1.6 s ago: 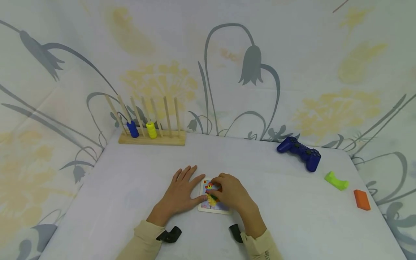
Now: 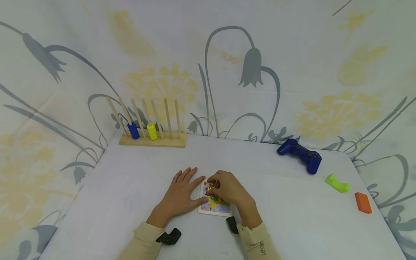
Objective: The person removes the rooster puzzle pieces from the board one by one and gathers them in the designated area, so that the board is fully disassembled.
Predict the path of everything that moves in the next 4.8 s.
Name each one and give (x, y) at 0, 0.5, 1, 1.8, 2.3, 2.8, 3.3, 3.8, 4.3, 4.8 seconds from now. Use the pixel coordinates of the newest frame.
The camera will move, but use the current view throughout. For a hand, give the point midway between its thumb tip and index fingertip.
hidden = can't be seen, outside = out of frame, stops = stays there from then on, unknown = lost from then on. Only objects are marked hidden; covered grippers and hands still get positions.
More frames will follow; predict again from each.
rooster head puzzle piece: (209, 187) (209, 186) (212, 175) (214, 156) stops
right hand: (210, 187) (210, 187) (216, 175) (217, 155) (216, 154) (216, 153) (220, 156) (226, 171) (221, 191) (219, 191)

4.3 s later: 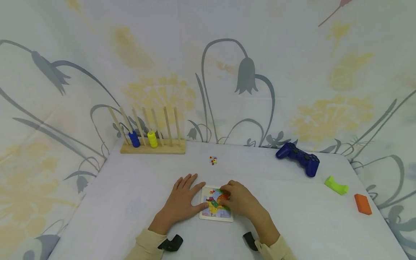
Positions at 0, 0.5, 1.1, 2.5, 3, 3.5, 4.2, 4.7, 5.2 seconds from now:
blue sky puzzle piece: (216, 193) (216, 193) (216, 193) (218, 194) (218, 196) (218, 197) (224, 185) (225, 172) (224, 164)
right hand: (221, 195) (220, 196) (220, 196) (219, 197) (219, 198) (219, 200) (226, 186) (228, 172) (227, 165)

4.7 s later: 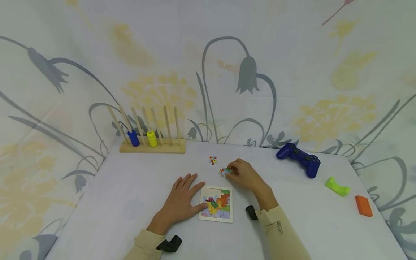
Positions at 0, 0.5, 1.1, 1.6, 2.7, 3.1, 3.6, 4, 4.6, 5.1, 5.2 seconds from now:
blue sky puzzle piece: (225, 172) (224, 164) stops
right hand: (228, 172) (227, 165) (226, 161) (226, 161) (228, 168) (227, 180) (226, 194) (227, 197) stops

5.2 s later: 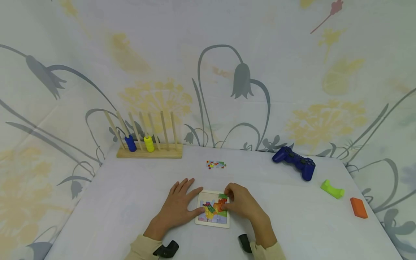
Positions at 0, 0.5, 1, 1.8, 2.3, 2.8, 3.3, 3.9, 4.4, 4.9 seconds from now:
green and red corner puzzle piece: (223, 199) (223, 199) (224, 197) (233, 177) (232, 167) stops
right hand: (224, 201) (224, 199) (226, 196) (235, 176) (235, 166) (234, 164) (234, 164) (234, 171) (211, 197) (207, 208)

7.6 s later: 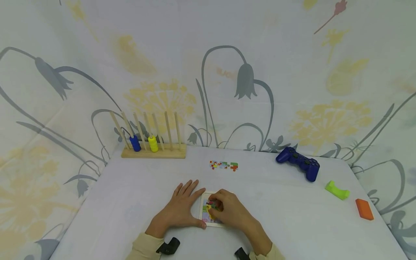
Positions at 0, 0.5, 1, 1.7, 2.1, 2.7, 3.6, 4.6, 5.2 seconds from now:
green and purple edge puzzle piece: (208, 205) (215, 183) (214, 176) stops
right hand: (211, 204) (217, 181) (217, 176) (217, 173) (217, 173) (220, 178) (217, 208) (218, 206) (219, 204)

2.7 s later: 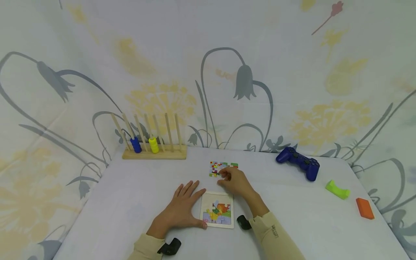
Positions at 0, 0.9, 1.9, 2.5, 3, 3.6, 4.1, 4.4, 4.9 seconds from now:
rooster body puzzle piece: (217, 209) (217, 207) (217, 207) (217, 205) (221, 197) (226, 182) (224, 175) stops
right hand: (220, 178) (218, 208) (219, 206) (219, 204) (223, 196) (228, 181) (226, 173) stops

